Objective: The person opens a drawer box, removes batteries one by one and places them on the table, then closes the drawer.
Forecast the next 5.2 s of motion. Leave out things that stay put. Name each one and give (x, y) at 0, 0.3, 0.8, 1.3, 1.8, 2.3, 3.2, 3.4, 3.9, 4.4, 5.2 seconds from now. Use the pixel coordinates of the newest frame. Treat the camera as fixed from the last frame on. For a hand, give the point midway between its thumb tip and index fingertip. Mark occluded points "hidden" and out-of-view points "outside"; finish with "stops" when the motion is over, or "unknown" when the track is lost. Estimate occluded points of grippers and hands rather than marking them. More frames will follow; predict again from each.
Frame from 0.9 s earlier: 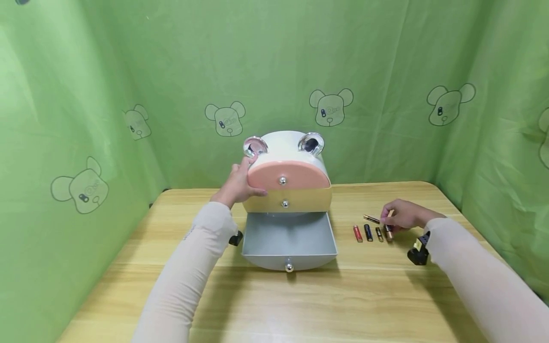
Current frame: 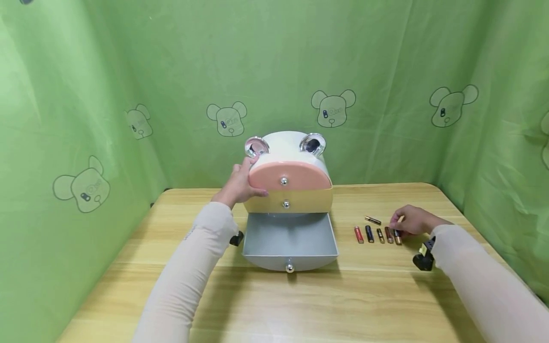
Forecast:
right hand: (403, 228) (404, 227) (405, 227) (405, 227) (405, 227) (405, 212) (367, 209) (359, 215) (333, 243) (298, 273) (296, 265)

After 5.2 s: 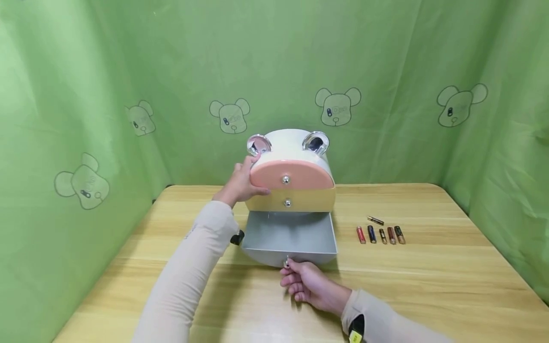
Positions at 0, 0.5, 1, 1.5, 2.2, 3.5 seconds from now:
grey drawer with silver knob: (288, 240) (289, 236) (290, 230) (290, 224) (290, 222) (290, 220)
right hand: (297, 265) (297, 256) (299, 243) (298, 232) (298, 227) (297, 225)

